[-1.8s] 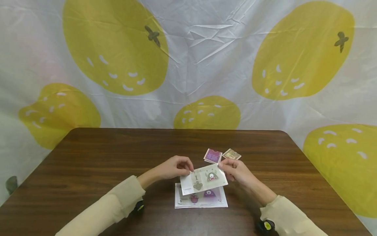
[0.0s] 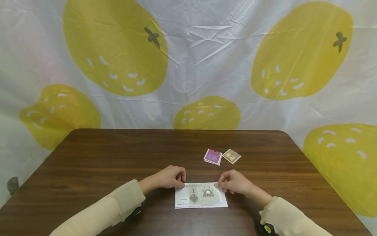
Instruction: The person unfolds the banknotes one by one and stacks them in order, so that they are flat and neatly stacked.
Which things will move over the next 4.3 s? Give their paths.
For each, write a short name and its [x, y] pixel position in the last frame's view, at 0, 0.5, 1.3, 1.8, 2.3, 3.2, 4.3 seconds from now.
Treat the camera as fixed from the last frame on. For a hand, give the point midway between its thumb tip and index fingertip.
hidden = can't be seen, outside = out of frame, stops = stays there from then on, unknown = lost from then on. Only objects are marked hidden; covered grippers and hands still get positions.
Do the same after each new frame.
purple banknote: [213, 157] [213, 157] [213, 157] [213, 157] [212, 158] [213, 158] [208, 149]
left hand: [186, 180] [190, 172] [198, 152] [203, 152] [208, 152] [208, 156] [203, 152]
right hand: [219, 183] [220, 176] [226, 156] [224, 153] [221, 156] [223, 156] [217, 153]

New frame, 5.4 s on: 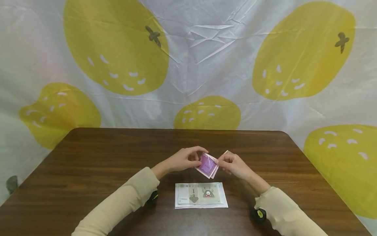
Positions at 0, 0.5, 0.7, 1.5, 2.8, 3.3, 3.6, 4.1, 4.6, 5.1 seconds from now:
purple banknote: [207, 165] [207, 169] [208, 174] [204, 175] [200, 193] stops
left hand: [206, 156] [205, 159] [204, 162] [199, 163] [191, 181] [191, 182] [191, 181] [205, 161] [213, 149] [218, 151]
right hand: [218, 162] [217, 163] [217, 164] [219, 164] [217, 182] [218, 182] [219, 180] [230, 165] [239, 155] [238, 153]

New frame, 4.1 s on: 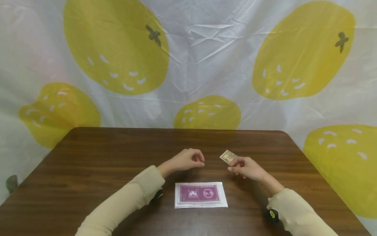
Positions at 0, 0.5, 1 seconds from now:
left hand: [205, 161] [213, 149] [218, 150]
right hand: [230, 165] [239, 155] [238, 153]

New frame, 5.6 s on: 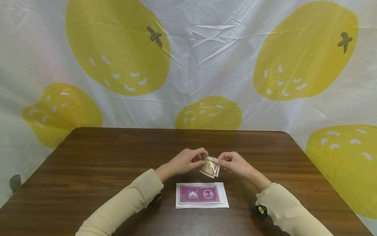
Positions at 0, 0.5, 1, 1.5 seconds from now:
brown banknote: [210, 167] [212, 168] [204, 170] [202, 181]
left hand: [208, 158] [204, 161] [197, 162] [192, 171]
right hand: [217, 161] [218, 160] [218, 162] [218, 171]

